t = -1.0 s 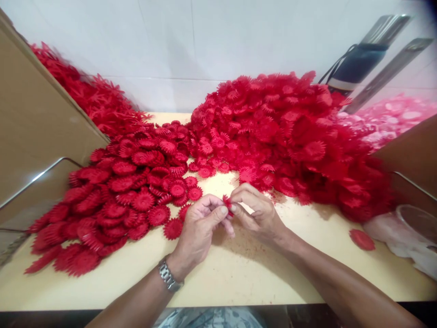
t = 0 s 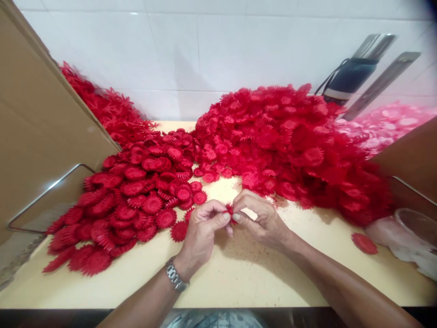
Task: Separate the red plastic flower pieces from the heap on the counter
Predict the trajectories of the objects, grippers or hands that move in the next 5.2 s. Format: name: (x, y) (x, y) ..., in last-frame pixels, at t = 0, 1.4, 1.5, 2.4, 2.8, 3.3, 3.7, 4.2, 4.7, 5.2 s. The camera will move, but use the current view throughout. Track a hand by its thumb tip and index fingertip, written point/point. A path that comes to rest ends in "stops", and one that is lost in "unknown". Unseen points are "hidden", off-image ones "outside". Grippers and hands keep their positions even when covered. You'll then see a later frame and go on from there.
stack of red plastic flower pieces: (229, 210) (235, 212) (234, 212) (235, 223) (233, 229) (228, 233) (229, 238) (233, 234) (208, 223) (239, 223)
left hand: (233, 215)/(228, 219) (232, 213)/(227, 216) (234, 214)/(231, 217) (230, 217)/(231, 229) (238, 231)/(232, 228) (231, 233)/(227, 227) (233, 231)/(225, 239) (228, 226)/(229, 243) (210, 218)/(206, 226) (230, 224)/(230, 229)
right hand: (234, 213)/(235, 222) (237, 212)/(233, 203) (235, 210)/(236, 210) (241, 217)/(248, 232) (239, 223)/(245, 238) (242, 228)/(241, 235) (243, 231)/(242, 238) (236, 235)/(241, 239) (263, 211)/(266, 216) (248, 218)/(244, 223)

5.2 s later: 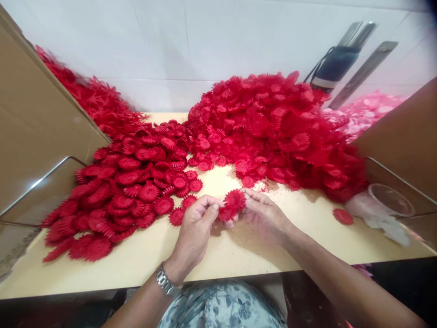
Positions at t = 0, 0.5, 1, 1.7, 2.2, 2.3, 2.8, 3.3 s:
stack of red plastic flower pieces: (233, 203) (239, 199) (242, 202) (247, 200) (247, 192) (246, 193) (236, 198) (221, 213)
red plastic flower piece: (225, 213) (223, 218) (222, 217) (218, 207) hidden hidden hidden hidden
left hand: (225, 205)/(225, 209) (220, 208)/(221, 211) (224, 207)/(228, 206) (218, 198)/(214, 205) (218, 150)/(221, 149) (219, 161)/(221, 167) (237, 194)/(239, 209) (226, 197)/(220, 216)
right hand: (241, 197)/(237, 203) (237, 196)/(243, 207) (233, 204)/(250, 214) (242, 200)/(251, 210) (246, 187)/(246, 189) (246, 197)/(248, 197) (245, 218)/(237, 215) (252, 202)/(243, 204)

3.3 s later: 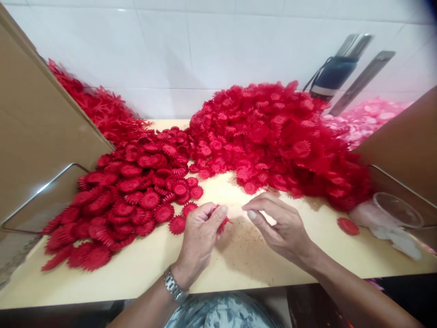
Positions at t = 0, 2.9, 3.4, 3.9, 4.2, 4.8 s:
stack of red plastic flower pieces: (222, 222) (386, 200) (396, 201) (337, 201) (292, 201) (352, 200)
right hand: (253, 211)/(244, 213) (387, 205)/(395, 215) (415, 199)/(405, 206) (389, 205)/(377, 203) (302, 217)/(293, 214) (366, 195)/(358, 199)

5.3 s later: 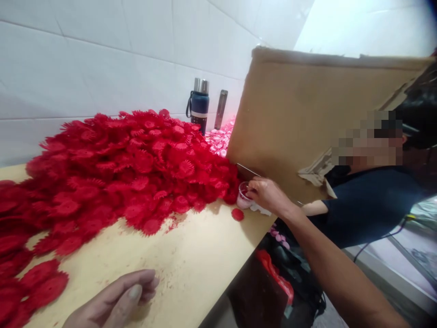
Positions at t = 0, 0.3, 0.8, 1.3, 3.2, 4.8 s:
stack of red plastic flower pieces: (251, 190) (249, 188) (210, 220) (121, 291) hidden hidden
right hand: (250, 190)/(253, 196) (254, 185)/(256, 190) (226, 196)/(225, 200) (240, 216)/(236, 216) (71, 243)/(85, 213) (75, 252)/(108, 220)

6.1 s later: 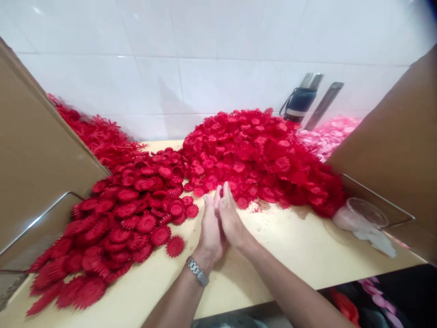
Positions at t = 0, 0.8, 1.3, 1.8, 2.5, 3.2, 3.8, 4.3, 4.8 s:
stack of red plastic flower pieces: (214, 212) (213, 216) (224, 229) (225, 236) (214, 240) (216, 234) (217, 219) (214, 220) (215, 223)
left hand: (206, 194)/(225, 186) (224, 211)/(221, 210) (226, 213)/(231, 223) (227, 232)/(229, 224) (215, 216)/(218, 238) (222, 216)/(220, 229) (225, 211)/(224, 215) (214, 202)/(222, 215) (222, 208)/(220, 221)
right hand: (220, 201)/(225, 184) (242, 207)/(234, 204) (228, 216)/(222, 211) (245, 190)/(237, 182) (211, 231)/(212, 233) (219, 219)/(218, 218) (242, 186)/(236, 180) (226, 202)/(227, 208) (221, 208)/(221, 210)

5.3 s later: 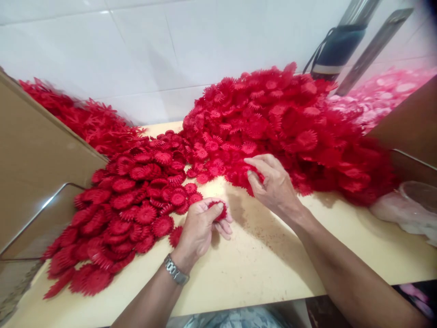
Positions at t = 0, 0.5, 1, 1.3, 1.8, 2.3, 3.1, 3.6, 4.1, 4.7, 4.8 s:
stack of red plastic flower pieces: (218, 211) (218, 216) (220, 211) (220, 214) (227, 208) (219, 211) (224, 204) (221, 210) (221, 213) (222, 209) (223, 208)
left hand: (229, 203)/(226, 211) (222, 194)/(226, 209) (229, 205)/(228, 207) (225, 199)/(223, 214) (232, 207)/(231, 206) (227, 204)/(226, 211) (228, 206)/(225, 202) (226, 208)/(223, 207) (222, 197)/(221, 214) (229, 205)/(223, 207) (229, 207)/(221, 206)
right hand: (253, 173)/(243, 165) (234, 189)/(237, 197) (239, 183)/(232, 184) (219, 210)/(226, 210) (236, 192)/(236, 201) (253, 172)/(245, 170) (233, 190)/(237, 197) (250, 174)/(241, 166) (221, 207)/(232, 217) (239, 185)/(241, 196) (251, 174)/(250, 184)

